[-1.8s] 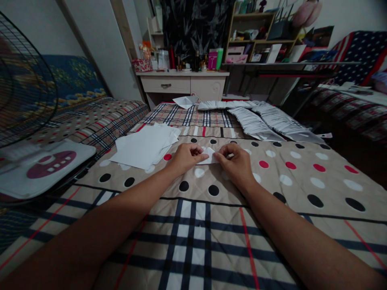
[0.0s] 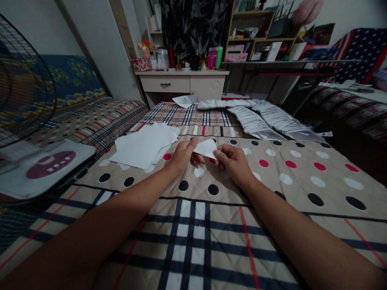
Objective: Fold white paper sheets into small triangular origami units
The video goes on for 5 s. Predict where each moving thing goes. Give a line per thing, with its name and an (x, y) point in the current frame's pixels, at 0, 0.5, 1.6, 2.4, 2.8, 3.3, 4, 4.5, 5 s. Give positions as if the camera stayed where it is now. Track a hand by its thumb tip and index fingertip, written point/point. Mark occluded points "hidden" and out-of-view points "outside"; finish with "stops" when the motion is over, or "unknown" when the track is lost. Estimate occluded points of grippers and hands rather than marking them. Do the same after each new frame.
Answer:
left hand: (200, 136)/(203, 151) (199, 137)/(203, 139) (210, 150)/(204, 147) (211, 155)/(207, 141) (211, 155)/(206, 140) (210, 153)/(204, 139) (210, 152)/(205, 141) stops

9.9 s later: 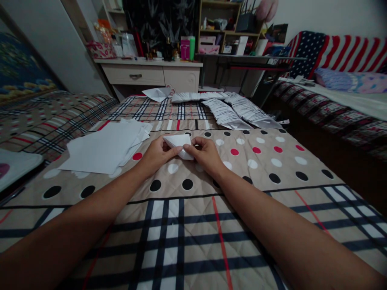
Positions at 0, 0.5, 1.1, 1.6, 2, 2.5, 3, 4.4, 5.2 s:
small folded white paper: (180, 145) (181, 138) (180, 140) (181, 146) (186, 143) (188, 136) (183, 139) (184, 150) (179, 147)
left hand: (184, 148)/(178, 139) (182, 144)/(179, 142) (181, 144)/(179, 139) (186, 146)/(183, 150) (182, 141)/(178, 146) (185, 147)/(177, 126) (183, 144)/(180, 132) (180, 146)/(182, 133) (183, 146)/(175, 142)
right hand: (184, 145)/(191, 151) (187, 142)/(190, 141) (185, 144)/(189, 146) (182, 145)/(187, 155) (190, 139)/(192, 147) (192, 138)/(193, 133) (188, 141)/(189, 135) (188, 148)/(185, 148) (183, 142)/(185, 151)

